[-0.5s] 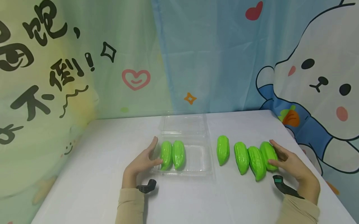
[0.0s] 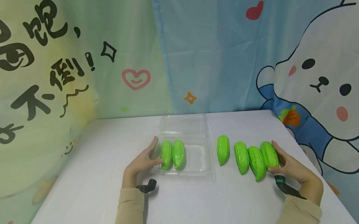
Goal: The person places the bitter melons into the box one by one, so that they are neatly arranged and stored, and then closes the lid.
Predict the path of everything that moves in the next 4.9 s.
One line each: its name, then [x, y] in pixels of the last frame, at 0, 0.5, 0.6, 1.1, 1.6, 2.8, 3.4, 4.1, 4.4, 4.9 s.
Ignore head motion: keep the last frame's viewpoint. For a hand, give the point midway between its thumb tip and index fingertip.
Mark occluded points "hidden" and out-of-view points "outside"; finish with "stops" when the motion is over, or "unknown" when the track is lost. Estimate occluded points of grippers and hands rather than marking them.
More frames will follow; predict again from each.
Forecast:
green bitter melon: [270, 156] [269, 155] [268, 155] [268, 155] hidden [272, 152] [274, 148] [263, 141] [256, 140] [244, 137]

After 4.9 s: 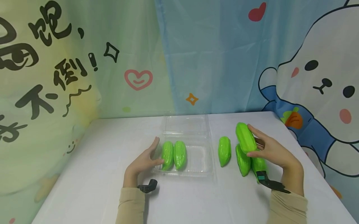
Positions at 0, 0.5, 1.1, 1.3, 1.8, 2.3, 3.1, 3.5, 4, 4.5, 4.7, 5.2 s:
green bitter melon: [246, 138] [229, 137] [214, 137] [210, 138] [204, 142] [199, 145] [195, 150] [195, 152] [194, 154] stops
right hand: [249, 138] [233, 137] [218, 137] [214, 140] [208, 142] [203, 145] [199, 150] [197, 152] [196, 153] stops

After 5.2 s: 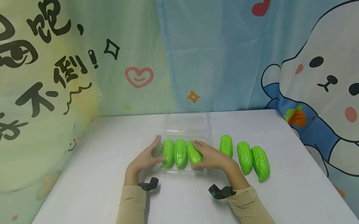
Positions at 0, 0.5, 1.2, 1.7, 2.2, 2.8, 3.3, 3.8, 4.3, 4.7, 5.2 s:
right hand: [196, 153] [197, 152] [197, 154] [197, 155] [197, 155] [197, 155] [199, 152] [225, 141] [257, 144] [264, 152] [262, 153]

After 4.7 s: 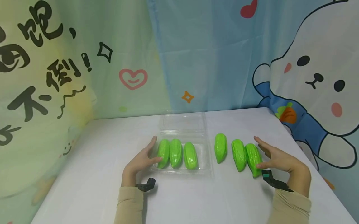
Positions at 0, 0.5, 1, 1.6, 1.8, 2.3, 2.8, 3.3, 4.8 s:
green bitter melon: [254, 160] [254, 157] [253, 155] [252, 154] [252, 154] [253, 153] [254, 152] [257, 150] [236, 143]
right hand: [257, 149] [255, 149] [254, 150] [254, 149] [254, 149] [254, 149] [255, 148] [257, 146] [238, 139]

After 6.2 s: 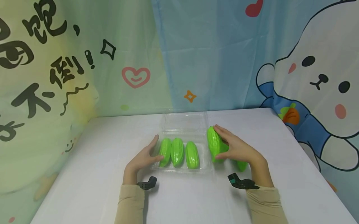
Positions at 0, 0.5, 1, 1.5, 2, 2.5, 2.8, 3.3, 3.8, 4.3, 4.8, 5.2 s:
green bitter melon: [214, 144] [208, 145] [204, 147] [202, 148] [201, 149] [202, 151] stops
right hand: [217, 141] [210, 142] [205, 145] [204, 146] [202, 147] stops

